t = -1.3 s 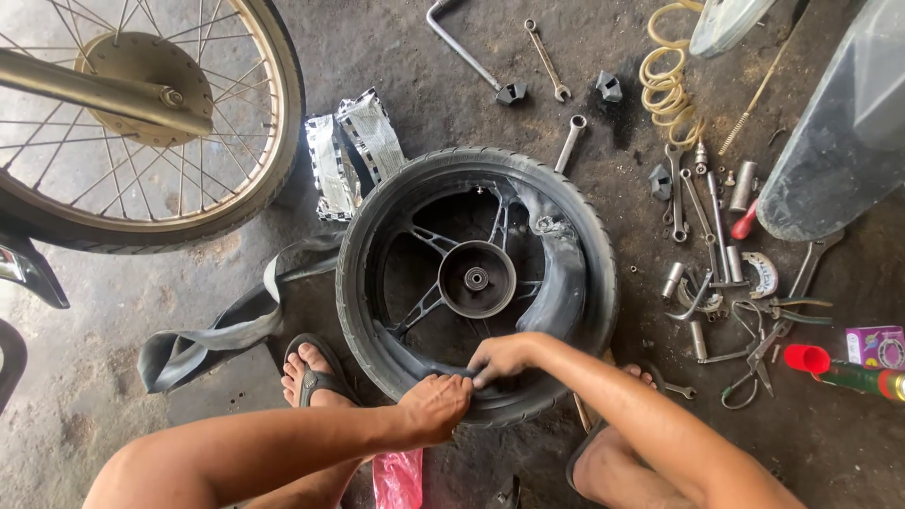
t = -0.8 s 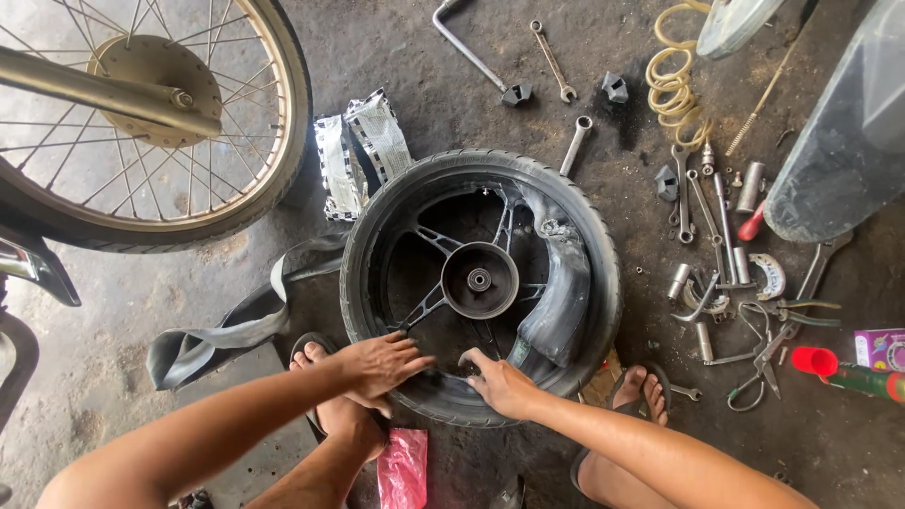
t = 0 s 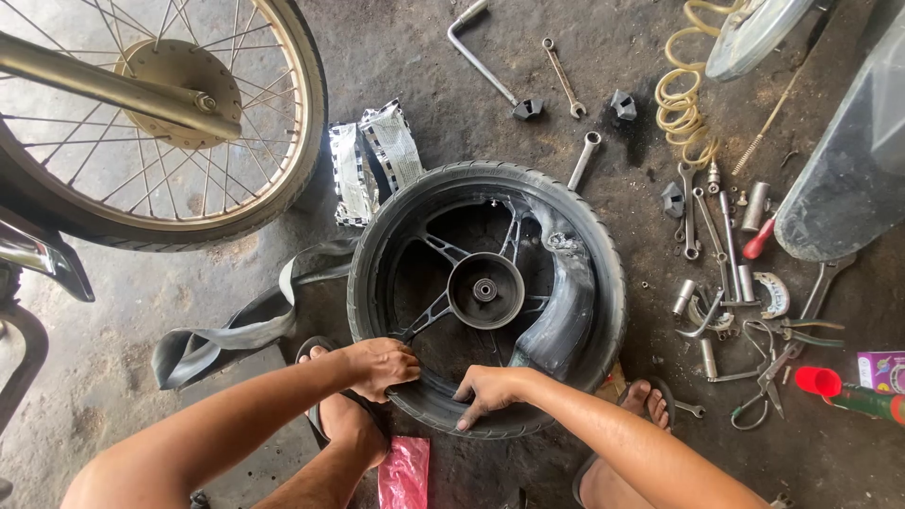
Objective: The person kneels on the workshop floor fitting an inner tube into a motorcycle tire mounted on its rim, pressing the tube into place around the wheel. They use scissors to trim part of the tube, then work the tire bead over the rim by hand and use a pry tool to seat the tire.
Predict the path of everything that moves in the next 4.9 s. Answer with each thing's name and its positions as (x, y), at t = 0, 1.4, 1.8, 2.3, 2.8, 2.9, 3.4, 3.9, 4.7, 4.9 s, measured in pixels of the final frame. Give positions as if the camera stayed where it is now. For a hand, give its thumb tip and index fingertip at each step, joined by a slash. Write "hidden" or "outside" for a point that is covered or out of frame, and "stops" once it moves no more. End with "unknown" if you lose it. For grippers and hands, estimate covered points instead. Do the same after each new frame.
gray rubber inner tube: (568, 308) (562, 297) (562, 297) (495, 379) (504, 394) (509, 382) (493, 374) (515, 360) (536, 349) (536, 344)
left hand: (382, 400)/(401, 375) (379, 358)/(390, 349) (365, 381)/(389, 370) (380, 343)/(399, 332) (407, 407)/(429, 383) (401, 405)/(420, 383) (410, 432)/(431, 391) (429, 418)/(443, 388) (432, 411)/(444, 394) (428, 424)/(449, 395)
right hand: (462, 432)/(455, 410) (394, 291)/(378, 279) (393, 291)/(376, 273) (482, 378)/(484, 347) (520, 409)/(502, 384) (539, 392)/(525, 374) (527, 389)/(513, 352) (474, 390)/(462, 364) (450, 377)/(431, 359) (455, 390)/(424, 345)

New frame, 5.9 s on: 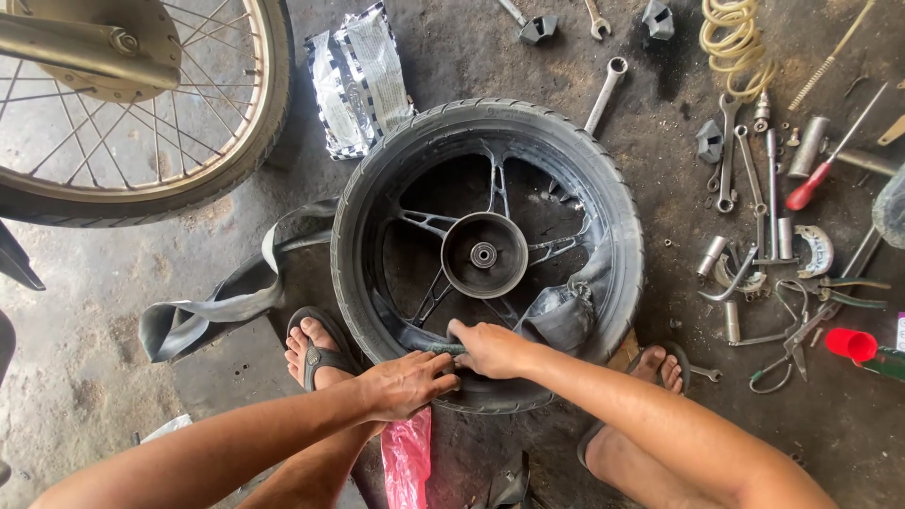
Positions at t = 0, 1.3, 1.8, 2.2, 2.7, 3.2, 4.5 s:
motorcycle wheel with black tire: (485, 256) (488, 256) (490, 264) (484, 269) (486, 266) (494, 278) (442, 214)
gray rubber inner tube: (552, 320) (557, 322) (555, 333) (545, 336) (523, 349) (473, 362) (454, 298)
left hand: (427, 392)/(453, 379) (388, 377)/(423, 336) (379, 371)/(416, 338) (356, 354)/(386, 334) (346, 352)/(391, 326) (367, 341)/(397, 315) (438, 344)/(431, 270)
right hand: (457, 365)/(455, 336) (447, 353)/(445, 338) (436, 414)/(435, 364) (426, 417)/(427, 372) (389, 362)/(408, 319) (481, 380)/(486, 340) (718, 310)/(735, 290)

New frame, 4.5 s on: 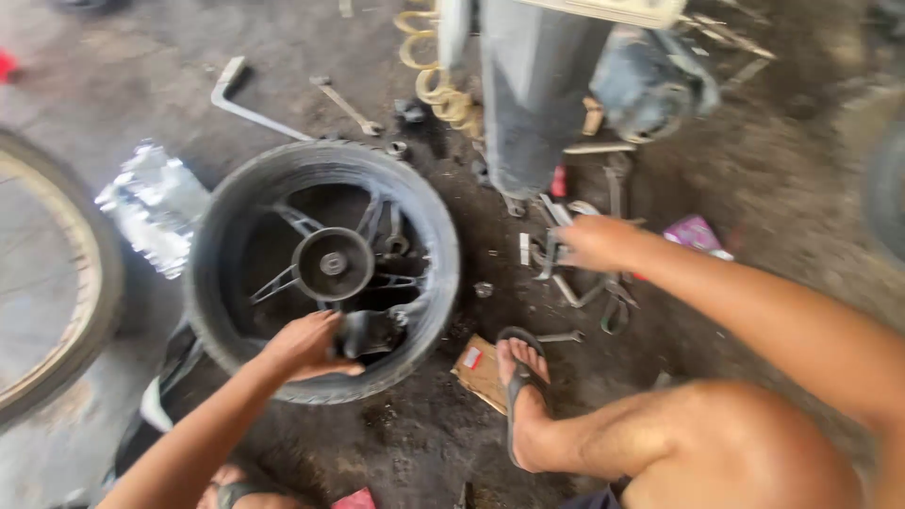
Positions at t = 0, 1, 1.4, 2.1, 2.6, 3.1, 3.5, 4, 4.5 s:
motorcycle wheel with black tire: (328, 267) (350, 238) stops
gray rubber inner tube: (365, 334) (377, 324) (376, 322) (357, 316) (386, 298) (374, 303) (376, 306) (383, 308) (389, 310)
metal scissors: (617, 300) (623, 299) (598, 278) (496, 292) (467, 314) (478, 311) (488, 338) (492, 325) (486, 320)
left hand: (360, 375)/(340, 320) (389, 320)/(395, 318) (387, 314)/(390, 316) (401, 335)/(398, 335) (409, 299)/(411, 300) (406, 337)/(398, 316) (434, 352)/(417, 346) (424, 352)/(425, 331) (433, 357)/(444, 324)
right hand: (564, 269)/(571, 251) (616, 310)/(630, 298) (623, 298)/(614, 269) (482, 313)/(489, 306) (448, 320)/(470, 308) (485, 325)/(465, 318) (489, 336)/(490, 355) (482, 315)/(504, 349) (462, 312)/(498, 342)

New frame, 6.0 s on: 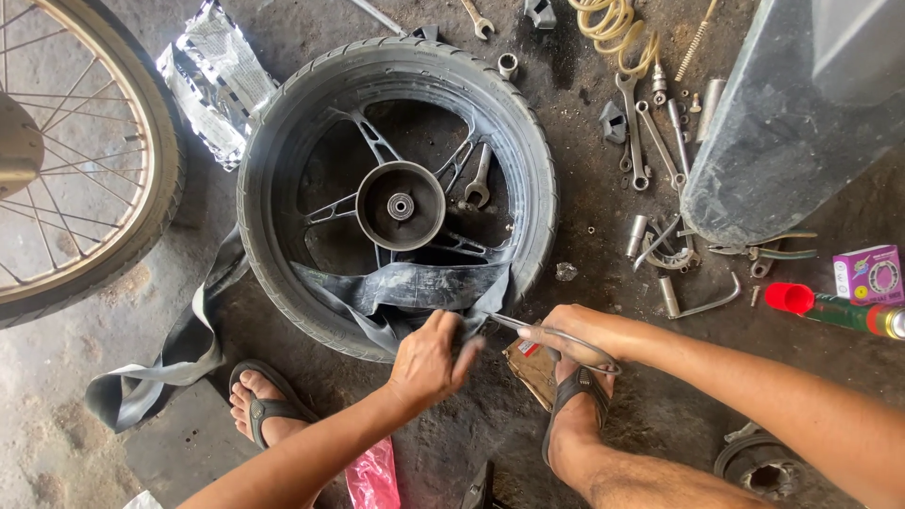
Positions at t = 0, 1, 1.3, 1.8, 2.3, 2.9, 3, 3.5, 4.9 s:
metal scissors: (544, 336) (534, 345) (525, 349) (519, 353) (520, 350) (514, 362) (515, 361) (507, 364) (488, 373)
left hand: (483, 341)/(463, 329) (464, 372)/(463, 360) (460, 379)/(457, 368) (457, 381)/(455, 371) (452, 384)/(450, 373) (444, 381)/(459, 357) (445, 380)/(460, 354) (442, 381)/(456, 358) (452, 324)/(438, 311)
right hand: (523, 335)/(562, 355) (509, 343)/(554, 365) (503, 345)/(546, 375) (496, 349)/(544, 376) (496, 336)/(538, 377) (492, 351)/(531, 389) (494, 355)/(532, 391) (482, 351)/(520, 393) (472, 340)/(487, 394)

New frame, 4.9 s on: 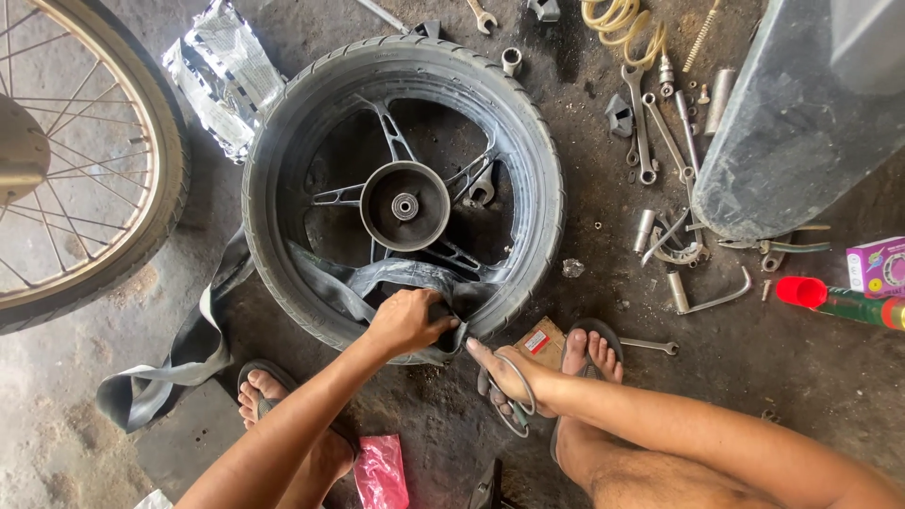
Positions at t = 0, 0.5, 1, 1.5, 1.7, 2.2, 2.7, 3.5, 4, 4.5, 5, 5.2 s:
gray rubber inner tube: (410, 280) (410, 286) (402, 292) (399, 292) (398, 291) (396, 289) (397, 287) (396, 290) (393, 288) (414, 307) (394, 288) (394, 288)
metal scissors: (489, 372) (485, 371) (464, 367) (466, 367) (466, 368) (462, 367) (464, 365) (472, 363) (464, 355) (569, 329) (638, 279) (645, 292)
left hand: (452, 323)/(438, 310) (424, 332)/(437, 312) (425, 340)/(440, 319) (414, 344)/(434, 317) (412, 342)/(436, 309) (416, 345)/(440, 309) (416, 342)/(436, 314) (415, 358)/(435, 317) (414, 362)/(425, 316) (422, 327)/(442, 285) (429, 362)/(423, 329) (422, 371)/(410, 325)
right hand: (472, 339)/(488, 392) (468, 345)/(486, 400) (452, 339)/(458, 386) (457, 343)/(468, 387) (459, 344)/(470, 390) (454, 351)/(476, 389) (456, 352)/(479, 387) (463, 350)/(489, 386) (449, 335)/(476, 378) (563, 342)/(577, 328) (626, 308)/(636, 267) (509, 304)/(485, 291)

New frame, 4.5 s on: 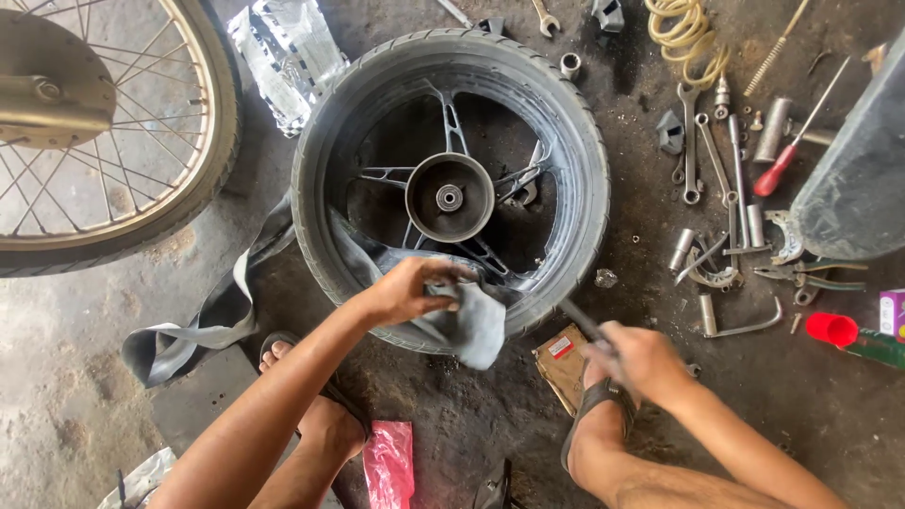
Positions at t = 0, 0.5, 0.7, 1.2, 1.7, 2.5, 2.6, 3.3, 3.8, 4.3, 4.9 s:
gray rubber inner tube: (445, 300) (427, 280) (427, 280) (428, 273) (427, 281) (432, 287) (435, 288) (427, 290) (429, 301) (439, 301) (438, 301)
metal scissors: (597, 339) (670, 299) (682, 311) (682, 311) (682, 311) (682, 311) (682, 311) hidden hidden hidden hidden
left hand: (454, 320)/(478, 281) (454, 356)/(452, 323) (444, 365)/(437, 318) (440, 359)/(436, 313) (441, 357)/(434, 329) (384, 331)/(388, 315) (386, 321)/(396, 295) (388, 295)/(392, 285) (389, 268)/(390, 240) (389, 290)/(391, 259) (403, 352)/(414, 314)
right hand: (587, 352)/(601, 341) (652, 326)/(667, 287) (543, 308)/(522, 291) (481, 315)/(473, 307) (469, 308)/(447, 293) (439, 259)/(458, 255) (430, 262)/(455, 252) (430, 301)/(436, 279) (423, 319)/(430, 289) (445, 316)/(432, 294) (440, 305)/(432, 285)

